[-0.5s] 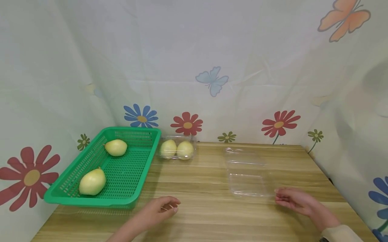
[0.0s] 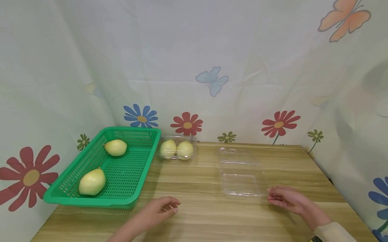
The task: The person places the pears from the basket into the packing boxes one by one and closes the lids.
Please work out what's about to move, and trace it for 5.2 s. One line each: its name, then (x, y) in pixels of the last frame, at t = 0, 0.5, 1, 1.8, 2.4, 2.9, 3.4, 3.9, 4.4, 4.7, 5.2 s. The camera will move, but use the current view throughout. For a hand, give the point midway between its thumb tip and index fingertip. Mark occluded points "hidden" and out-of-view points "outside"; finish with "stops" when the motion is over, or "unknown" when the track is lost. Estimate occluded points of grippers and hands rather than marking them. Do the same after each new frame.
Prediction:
clear plastic clamshell box: (240, 173) (234, 174) (228, 174) (224, 176) stops
yellow pear: (92, 182) (92, 182) (92, 182) (92, 182) (92, 182) (92, 182) (92, 182) (104, 180) (113, 170) (116, 160) (119, 147)
left hand: (177, 206) (177, 207) (177, 207) (170, 200) (126, 146) (102, 149) unknown
right hand: (263, 190) (256, 190) (250, 190) (246, 191) stops

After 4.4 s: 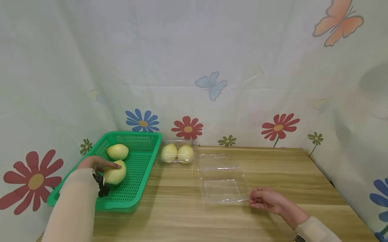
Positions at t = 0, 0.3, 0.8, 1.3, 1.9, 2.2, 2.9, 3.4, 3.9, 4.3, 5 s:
yellow pear: (115, 173) (118, 163) (121, 151) (128, 139) (151, 134) (160, 136) (194, 148) (220, 161) (232, 171) (234, 175) (232, 182)
left hand: (111, 164) (116, 158) (116, 144) (124, 133) (146, 128) (155, 132) (187, 143) (212, 155) (225, 165) (229, 168) (229, 176)

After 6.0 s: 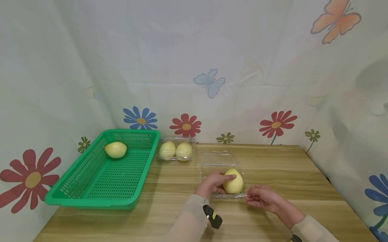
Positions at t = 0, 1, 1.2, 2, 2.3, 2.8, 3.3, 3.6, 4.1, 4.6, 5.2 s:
left hand: (229, 175) (219, 169) (217, 166) (217, 154) (218, 149) (194, 133) (161, 116) (145, 116) (128, 129) (122, 141) (119, 148)

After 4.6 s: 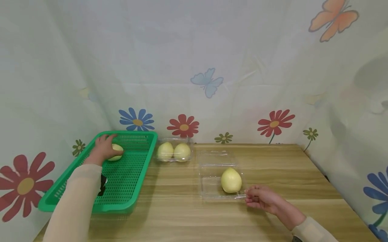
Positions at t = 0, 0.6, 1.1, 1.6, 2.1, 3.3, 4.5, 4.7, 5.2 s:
yellow pear: (113, 152) (114, 152) (115, 152) (115, 153) (114, 155) (114, 138) (120, 130) (123, 131) (127, 134)
left hand: (118, 143) (116, 150) (117, 152) (114, 153) (113, 154) (113, 137) (117, 129) (118, 129) (122, 131)

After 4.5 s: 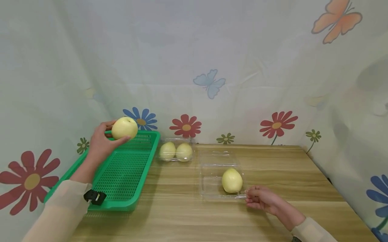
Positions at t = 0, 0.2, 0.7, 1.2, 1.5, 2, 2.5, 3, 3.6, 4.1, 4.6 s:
yellow pear: (125, 129) (127, 129) (131, 132) (142, 134) (148, 135) (166, 142) (191, 152) (202, 161) (213, 168) (217, 173) (218, 177)
left hand: (121, 128) (122, 128) (126, 130) (135, 133) (142, 134) (159, 140) (184, 149) (196, 158) (207, 165) (212, 170) (215, 173)

